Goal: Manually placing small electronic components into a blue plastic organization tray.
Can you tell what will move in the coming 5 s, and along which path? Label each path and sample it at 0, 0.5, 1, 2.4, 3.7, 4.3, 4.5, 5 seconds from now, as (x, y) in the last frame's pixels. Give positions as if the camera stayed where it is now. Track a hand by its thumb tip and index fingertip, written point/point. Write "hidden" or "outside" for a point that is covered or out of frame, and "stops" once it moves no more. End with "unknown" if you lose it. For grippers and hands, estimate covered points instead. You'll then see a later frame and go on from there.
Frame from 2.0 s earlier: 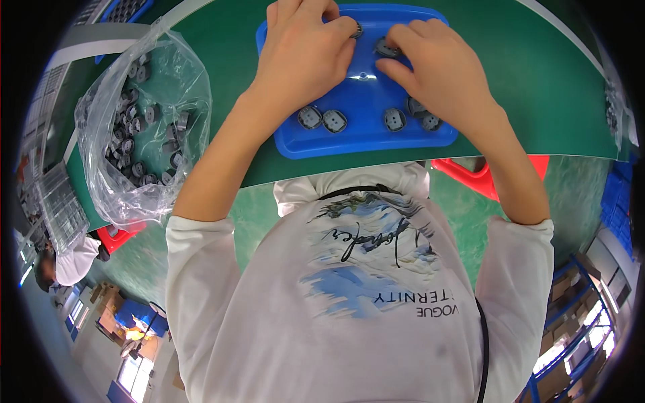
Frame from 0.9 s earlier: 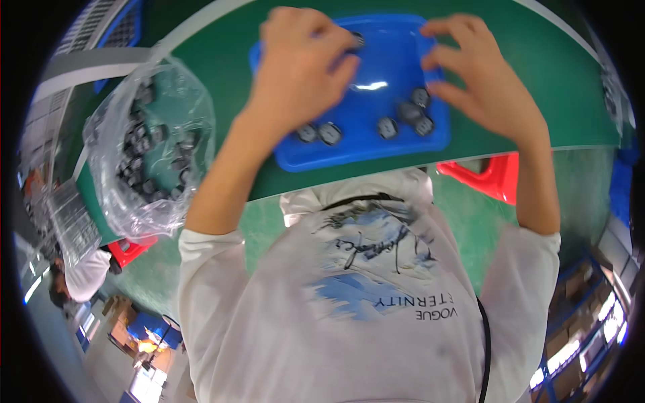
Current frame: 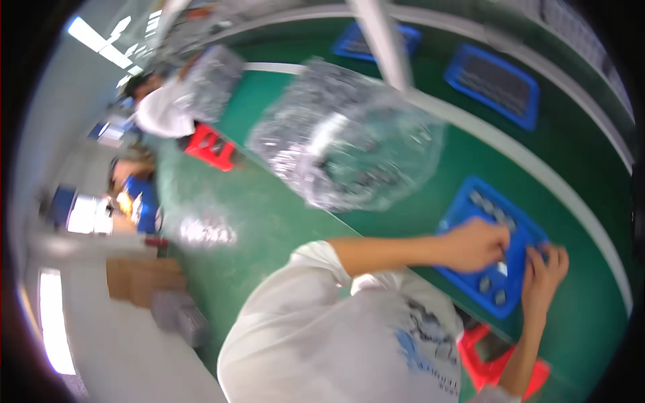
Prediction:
gray oval component: hidden (490, 245) (491, 243) (464, 213) hidden hidden (467, 203) (468, 205)
gray oval component: (485, 284) (485, 284) (485, 284) (485, 284) (491, 253) (480, 238) (477, 231) (478, 214)
left hand: (497, 254)/(500, 245) (486, 244)/(490, 234) (486, 241)/(491, 232) (452, 217)/(458, 213) (484, 204)/(497, 184) (473, 205)/(485, 186) (450, 212)/(459, 199) (458, 206)/(464, 199)
right hand: (531, 257)/(531, 246) (520, 239)/(522, 231) (515, 235)/(518, 227) (530, 245)/(533, 238) (485, 270)/(492, 248) (483, 252)/(487, 238) (478, 240)/(485, 229) (480, 225)/(482, 219)

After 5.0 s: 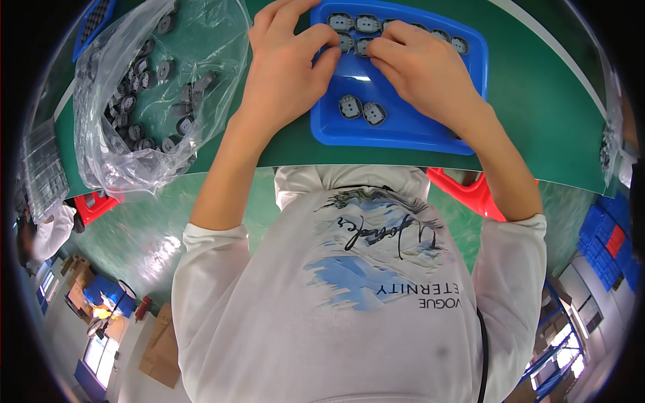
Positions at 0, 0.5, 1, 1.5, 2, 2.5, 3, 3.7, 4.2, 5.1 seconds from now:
gray oval component: (350, 107) (350, 107) (347, 97) (344, 76) (343, 64) (342, 59) stops
gray oval component: (374, 113) (374, 113) (392, 97) (371, 80) (364, 66) (370, 62) stops
gray oval component: (458, 131) (458, 131) (458, 131) (458, 131) (458, 131) (458, 131) (432, 99) (408, 95) (408, 98) (369, 93)
gray oval component: hidden hidden hidden hidden hidden hidden (197, 84) (277, 89) (250, 100) (342, 86)
left hand: (330, 52)/(334, 39) (346, 44)/(347, 32) (338, 101)/(336, 87) (335, 90)/(340, 76) (333, 75)/(335, 67) (316, 72)/(319, 53) (204, 82)/(196, 60) (279, 101)/(280, 82) (230, 98)/(244, 83) (324, 101)/(335, 93)
right hand: (379, 60)/(376, 51) (378, 60)/(375, 47) (397, 113)/(395, 96) (384, 95)/(383, 85) (375, 79)/(380, 73) (405, 73)/(400, 55) (437, 106)/(433, 87) (417, 110)/(414, 101) (420, 113)/(415, 100) (378, 108)/(373, 96)

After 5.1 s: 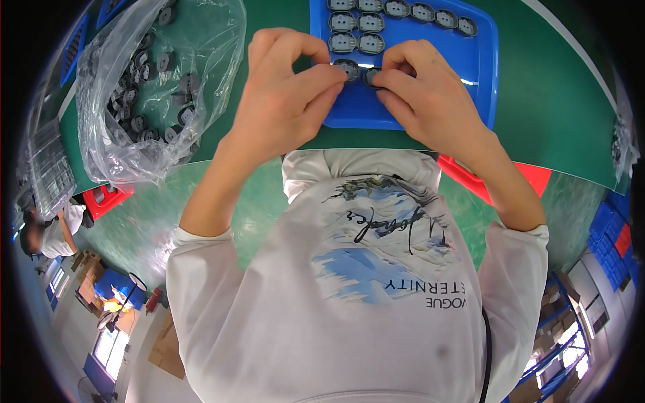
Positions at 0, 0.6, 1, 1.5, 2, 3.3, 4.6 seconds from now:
gray oval component: (375, 77) (372, 67) (368, 63) (372, 64) stops
gray oval component: hidden hidden hidden hidden (148, 114) (350, 90) (347, 86)
gray oval component: hidden hidden hidden hidden (167, 46) (416, 90) (375, 87)
left hand: (328, 85)/(339, 77) (338, 79)/(341, 71) (335, 76)/(341, 66) (198, 87)/(188, 74) (149, 106)/(156, 103) (337, 103)/(344, 94) (179, 62)/(151, 49)
right hand: (385, 93)/(380, 80) (385, 84)/(381, 73) (382, 80)/(378, 72) (347, 78)/(333, 57) (190, 49)/(182, 43) (424, 102)/(423, 93) (250, 60)/(217, 43)

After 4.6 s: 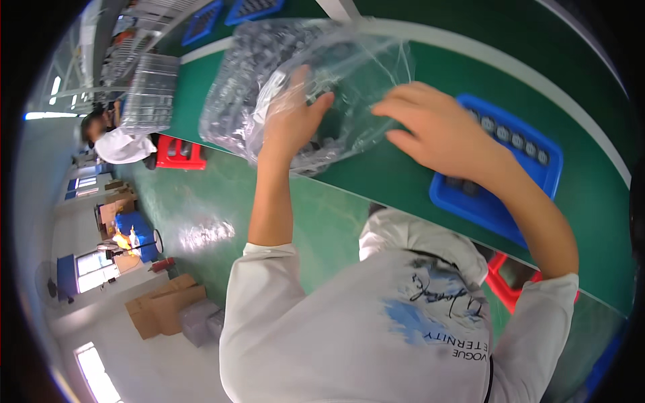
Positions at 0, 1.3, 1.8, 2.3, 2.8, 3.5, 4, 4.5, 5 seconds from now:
gray oval component: hidden hidden hidden (401, 134) (426, 142) (426, 142) (426, 142) (499, 166) (504, 176)
gray oval component: hidden hidden hidden hidden (556, 208) (556, 197) (506, 175) (509, 169) (515, 173)
left hand: (337, 100)/(317, 73) (334, 99)/(324, 87) (392, 106)/(382, 96) (397, 146)/(392, 130) (400, 145)/(393, 140) (388, 140)/(389, 134) (408, 150)/(420, 127) (487, 168)/(499, 153) (491, 175)/(498, 169)
right hand: (398, 134)/(381, 109) (457, 83)/(430, 73) (569, 190)/(565, 182) (545, 206)/(549, 196) (554, 216)/(558, 201) (554, 208)/(561, 186) (508, 192)/(511, 179) (511, 184)/(512, 176) (517, 186)/(518, 181)

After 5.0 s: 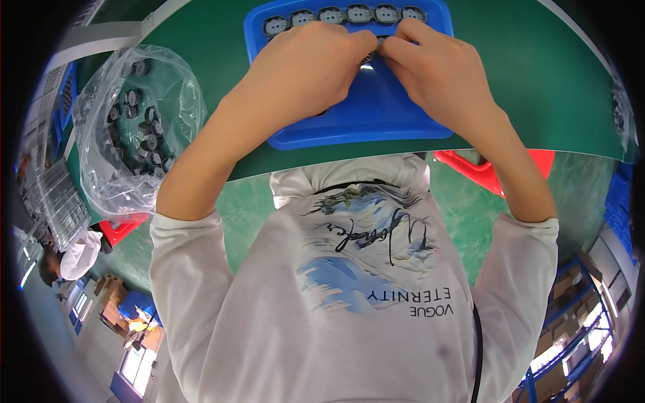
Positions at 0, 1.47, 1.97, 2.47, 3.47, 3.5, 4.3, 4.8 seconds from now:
gray oval component: (367, 55) (335, 36) stops
gray oval component: (383, 44) (363, 33) stops
left hand: (346, 64)/(354, 52) (227, 48)/(221, 44) (240, 89)/(225, 73) (239, 85)/(227, 67) (239, 84)/(225, 68) (239, 84)/(226, 68) (238, 99)/(228, 74) (239, 96)/(228, 77)
right hand: (395, 57)/(391, 52) (424, 44)/(419, 30) (344, 84)/(340, 60) (337, 85)/(336, 55) (341, 121)/(339, 83) (342, 122)/(341, 85) (477, 67)/(487, 43) (502, 67)/(501, 55)

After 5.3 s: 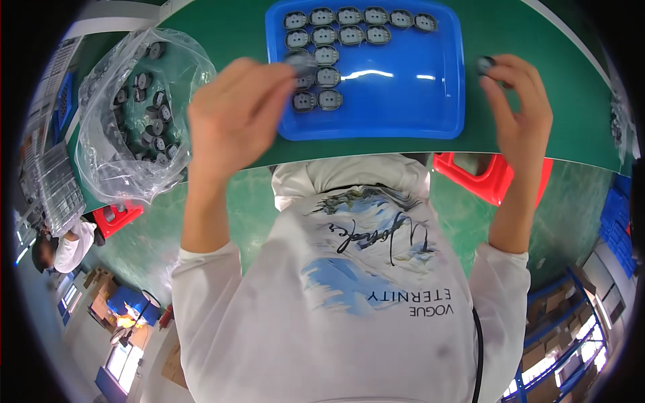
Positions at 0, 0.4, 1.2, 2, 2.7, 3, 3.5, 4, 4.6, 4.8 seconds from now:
gray oval component: (300, 66) (354, 60) (357, 57) (353, 53) (353, 53) (353, 53) (353, 53) (353, 53) (353, 53) hidden
gray oval component: (486, 65) (383, 67) (378, 56) (380, 53) (380, 53) (380, 53) (380, 53) (380, 53) (380, 53) hidden
gray oval component: hidden hidden hidden (227, 65) (247, 81) (245, 79) (362, 85) (358, 80) (324, 59) hidden
gray oval component: hidden hidden hidden (485, 67) (476, 78) (479, 78) (387, 90) (379, 80) (356, 59) hidden
left hand: (281, 78)/(281, 70) (344, 70)/(339, 75) (352, 65)/(346, 60) (254, 57)/(243, 25) (246, 97)/(246, 62) (248, 90)/(237, 67) (350, 98)/(357, 89) (348, 93)/(349, 85) (311, 79)/(305, 59) (179, 97)/(152, 84)
right hand: (484, 78)/(487, 71) (393, 79)/(390, 70) (391, 68)/(385, 55) (482, 80)/(490, 59) (484, 93)/(479, 66) (477, 86)/(478, 57) (397, 108)/(401, 92) (389, 96)/(393, 86) (390, 76)/(384, 60) (284, 71)/(260, 53)

